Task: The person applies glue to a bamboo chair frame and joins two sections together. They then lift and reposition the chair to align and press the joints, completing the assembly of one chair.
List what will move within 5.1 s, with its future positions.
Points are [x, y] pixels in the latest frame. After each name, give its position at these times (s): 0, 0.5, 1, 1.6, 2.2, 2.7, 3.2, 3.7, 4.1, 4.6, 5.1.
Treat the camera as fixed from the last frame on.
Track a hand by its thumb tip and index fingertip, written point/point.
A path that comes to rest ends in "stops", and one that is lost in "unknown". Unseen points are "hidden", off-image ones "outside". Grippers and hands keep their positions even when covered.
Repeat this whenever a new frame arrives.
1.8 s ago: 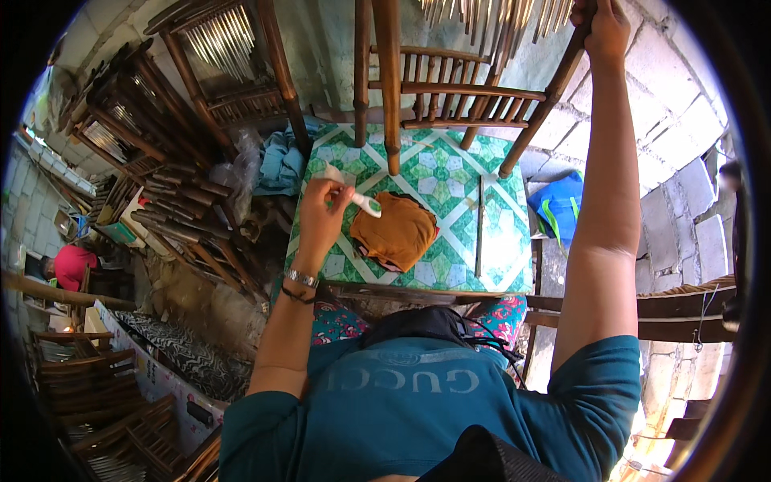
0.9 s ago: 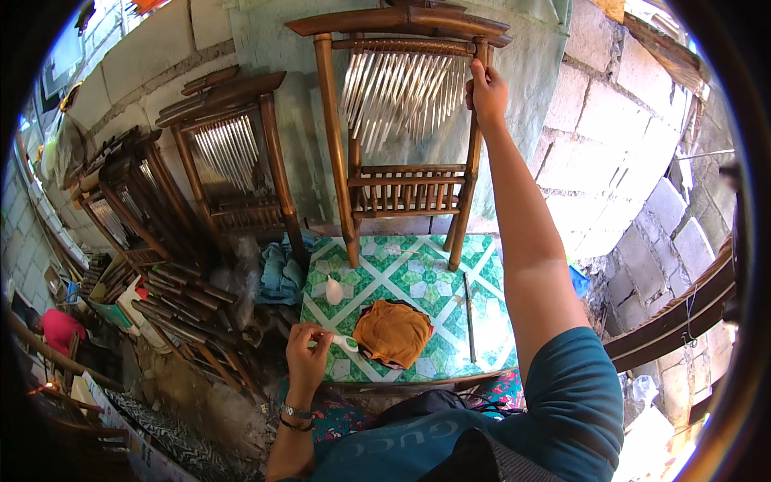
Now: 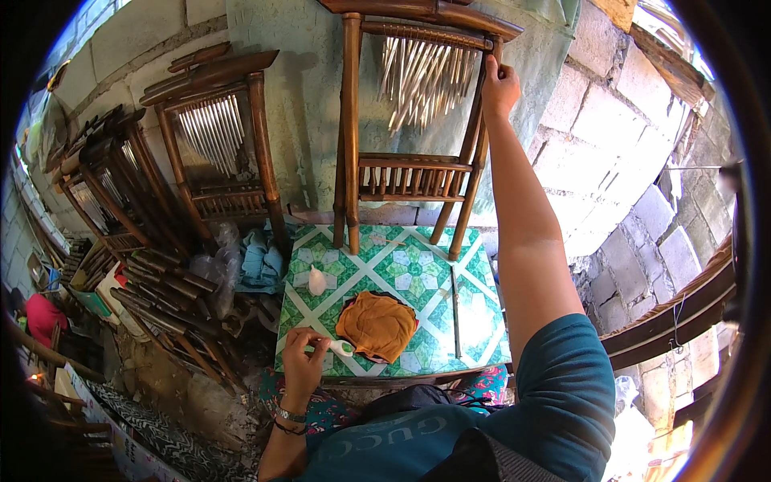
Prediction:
bamboo frame with metal chime tubes: [418, 120] [420, 123] [424, 160] stops
white glue bottle with green label: [339, 347] [349, 344] [375, 273] [401, 295] [389, 287] [392, 294] [384, 305] [393, 307] [393, 307] [393, 307] [387, 305]
translucent pinkish-white squeeze bottle: [317, 281] [317, 281] [317, 281] [317, 281] [317, 281] [317, 281] [315, 279] [338, 249] [378, 218] [390, 213] [322, 271]
small white pointed cap: hidden hidden hidden [380, 267] [380, 256] [380, 268] [367, 298] [375, 301] stops
left hand: [328, 340]/[324, 341] [337, 335]/[334, 335] [356, 254]/[354, 250] [379, 271]/[393, 275] [383, 264]/[391, 267] [382, 274]/[391, 279] [317, 284]/[304, 279] [339, 251]/[334, 243] [381, 219]/[374, 204] [393, 217]/[383, 203] [329, 275]/[318, 266]
right hand: [487, 55]/[496, 67] [489, 76]/[499, 83] [381, 261]/[368, 261] [401, 287]/[376, 289] [380, 289]/[368, 288] [384, 298]/[369, 299] [388, 312]/[386, 302] [394, 280]/[392, 277] [394, 255]/[384, 252] [398, 255]/[394, 245] [391, 312]/[387, 301]

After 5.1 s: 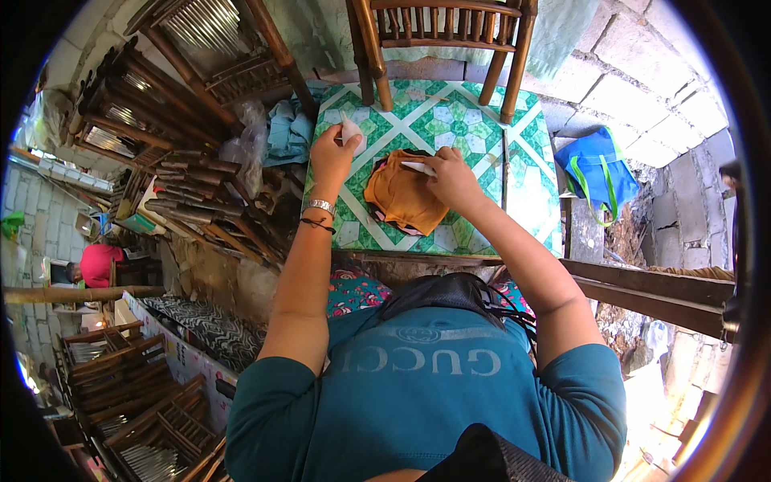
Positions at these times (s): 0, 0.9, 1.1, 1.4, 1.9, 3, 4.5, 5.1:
white glue bottle with green label: [424, 169] [500, 39] [501, 40] [478, 89] [470, 102] [446, 140] [519, 136] [490, 85]
translucent pinkish-white squeeze bottle: [351, 133] hidden hidden hidden hidden hidden [364, 146] [364, 146]
small white pointed cap: [407, 164] [531, 13] [526, 2] [475, 39] [443, 67] [404, 105] hidden [450, 164]
left hand: [360, 137]/[348, 129] [380, 96]/[377, 85] [400, 72]/[406, 62] [457, 51]/[484, 68] [454, 73]/[460, 81] [410, 113]/[406, 107] [497, 135]/[498, 124] [462, 75]/[460, 76]
right hand: [432, 178]/[427, 165] [497, 46]/[480, 31] [494, 47]/[475, 33] [469, 94]/[447, 95] [444, 109]/[451, 93] [431, 148]/[426, 133] [502, 180]/[513, 181] [505, 195]/[511, 187]

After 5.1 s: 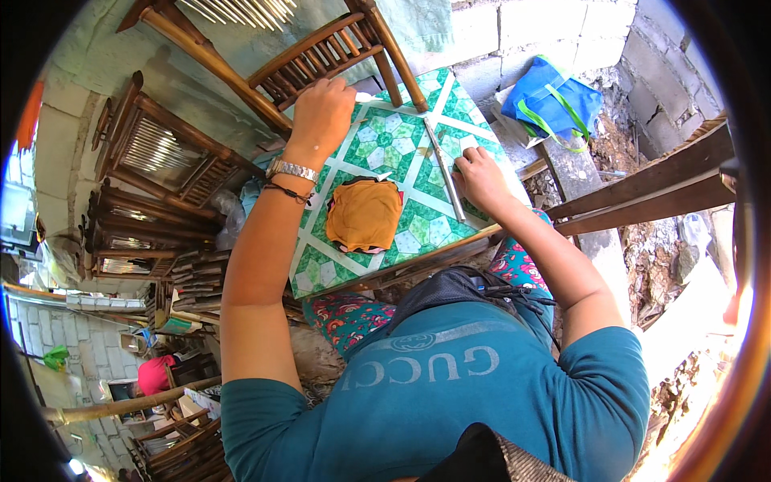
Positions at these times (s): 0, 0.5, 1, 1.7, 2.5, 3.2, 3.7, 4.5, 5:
white glue bottle with green label: [359, 98] [357, 95] [386, 121] [420, 154] [403, 176] [391, 165] [389, 174] [391, 168] [390, 166]
long thin knife with metal handle: [445, 170] [445, 170] [449, 167] [490, 125] [452, 136] [423, 150] [428, 149] [408, 157] [407, 158]
left hand: [346, 99]/[346, 101] [340, 99]/[339, 98] [391, 128]/[395, 127] [430, 160]/[428, 154] [420, 172]/[415, 162] [394, 160]/[411, 162] [384, 159]/[408, 163] [390, 163]/[410, 164] [396, 167]/[407, 165]
right hand: [457, 176]/[459, 166] [455, 173]/[459, 165] [442, 164]/[453, 158] [465, 120]/[453, 116] [419, 139]/[420, 144] [435, 136]/[408, 139] [437, 135]/[415, 133] [409, 169]/[399, 136] [409, 171]/[401, 144]

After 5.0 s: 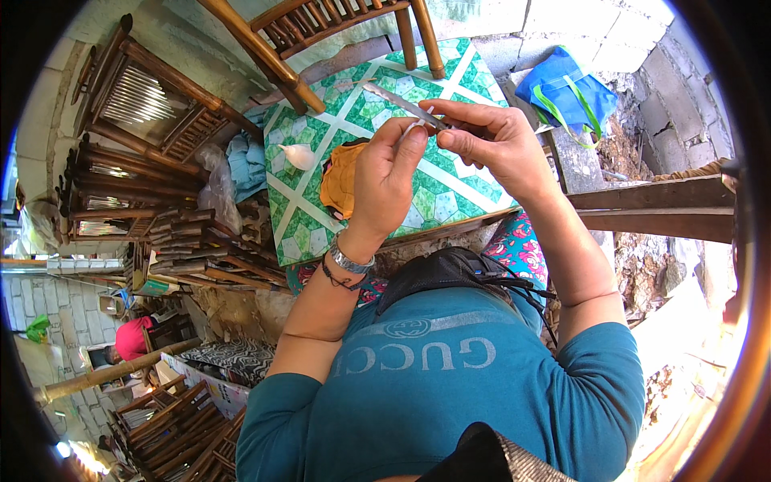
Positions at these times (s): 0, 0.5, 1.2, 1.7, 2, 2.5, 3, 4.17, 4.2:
bamboo frame with metal chime tubes: [314, 12] [314, 12] [314, 12] [314, 12] [314, 12] [314, 12] [314, 12] outside outside
white glue bottle with green label: [410, 131] [409, 132] [418, 140] [404, 136] [397, 134] [387, 131] [387, 120] outside outside
long thin knife with metal handle: [443, 125] [441, 128] [430, 131] [416, 111] [413, 97] [447, 121] [436, 124] [462, 160] [462, 160]
left hand: [418, 133]/[427, 132] [416, 133]/[425, 130] [413, 129]/[417, 132] [400, 109]/[415, 120] [393, 96]/[411, 112] [375, 113]/[403, 124] [373, 99]/[390, 98] unknown
right hand: [435, 140]/[425, 109] [433, 139]/[424, 112] [426, 144]/[416, 121] [416, 122]/[409, 107] [408, 105]/[400, 91] [453, 122]/[442, 99] [434, 133]/[429, 112] outside outside

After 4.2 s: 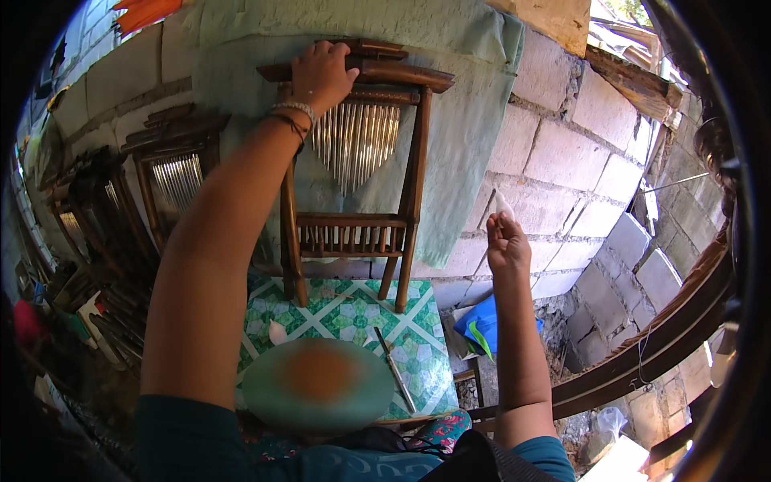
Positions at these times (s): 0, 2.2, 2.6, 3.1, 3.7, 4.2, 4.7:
bamboo frame with metal chime tubes: [353, 180] [335, 449] [343, 425] [346, 404] [337, 381] stops
white glue bottle with green label: [502, 208] [576, 242] [564, 289] [505, 344] [466, 331] [459, 325] [460, 319]
left hand: [356, 75]/[344, 56] [297, 327]/[298, 282] [318, 365]/[330, 340] [322, 350]/[330, 319] [322, 325]/[326, 293] [320, 325]/[323, 292] [321, 317]/[326, 287]
right hand: [501, 215]/[502, 213] [580, 256]/[578, 246] [571, 294]/[565, 287] [513, 343]/[510, 339] [474, 336]/[473, 329] [467, 327]/[468, 323] [464, 322]/[467, 318]

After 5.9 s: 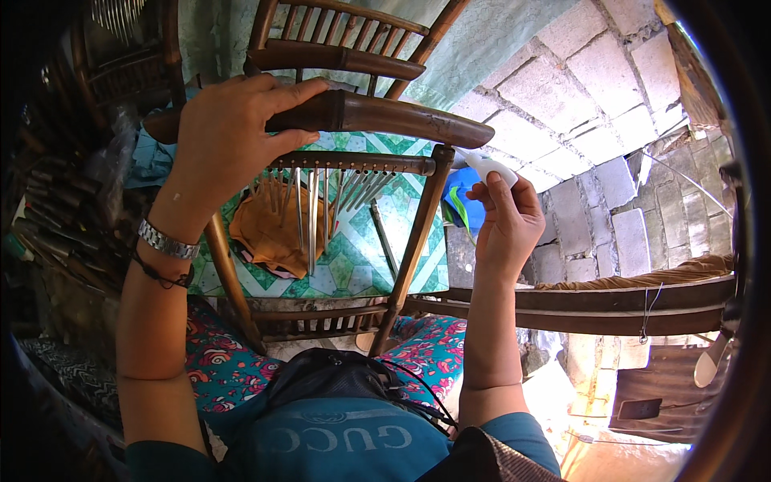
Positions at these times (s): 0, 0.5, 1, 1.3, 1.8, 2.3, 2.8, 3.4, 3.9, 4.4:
right hand: [496, 175]/[496, 169] [493, 173]/[494, 167] [492, 173]/[493, 167] [491, 173]/[493, 167] [491, 172]/[493, 167] [490, 171]/[493, 168] [488, 171]/[493, 166] [491, 166]/[496, 162] [481, 169]/[487, 166] [486, 170]/[489, 165]

